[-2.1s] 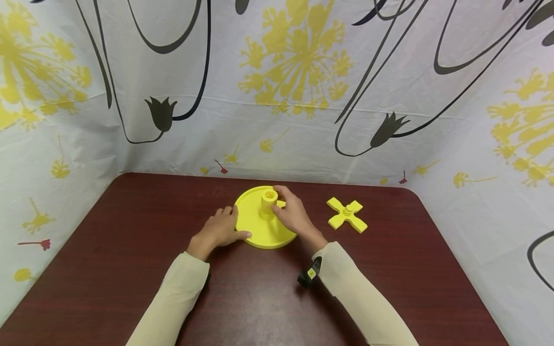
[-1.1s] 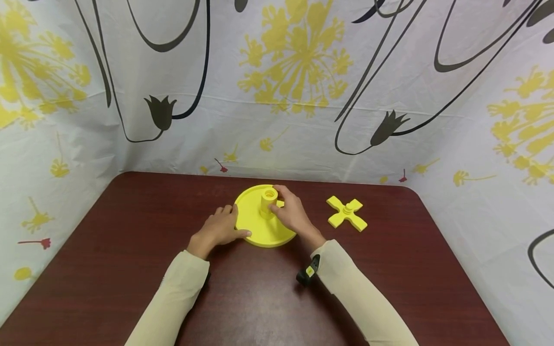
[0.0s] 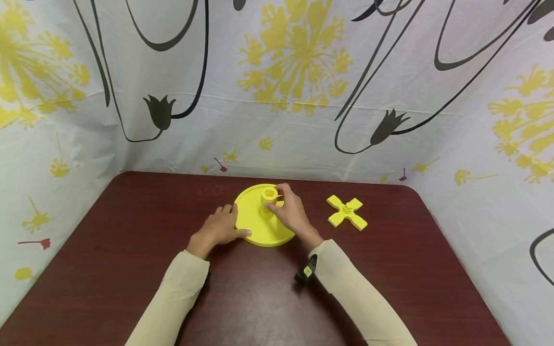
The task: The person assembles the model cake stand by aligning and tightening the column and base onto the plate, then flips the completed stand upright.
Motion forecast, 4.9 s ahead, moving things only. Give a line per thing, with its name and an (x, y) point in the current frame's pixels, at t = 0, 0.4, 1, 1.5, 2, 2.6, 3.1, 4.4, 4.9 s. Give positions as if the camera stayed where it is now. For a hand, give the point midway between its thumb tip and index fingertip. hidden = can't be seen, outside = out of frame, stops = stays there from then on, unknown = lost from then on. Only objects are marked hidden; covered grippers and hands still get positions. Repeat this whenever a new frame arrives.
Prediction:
right hand: (275, 197) (275, 195) (275, 196) (274, 195) (275, 195) (276, 196) (305, 195) (363, 226) (366, 219)

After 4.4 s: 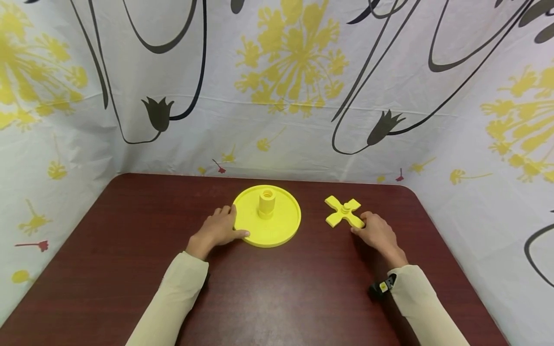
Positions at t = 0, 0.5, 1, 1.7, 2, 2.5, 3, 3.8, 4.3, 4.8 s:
yellow cross-shaped base: (345, 212) (344, 210) (338, 203) (323, 203) (309, 200) (285, 191) (273, 188) (269, 191) stops
right hand: (361, 225) (363, 219) (357, 209) (335, 193) (320, 187) (289, 183) (270, 196) (284, 191) (282, 196) (288, 191)

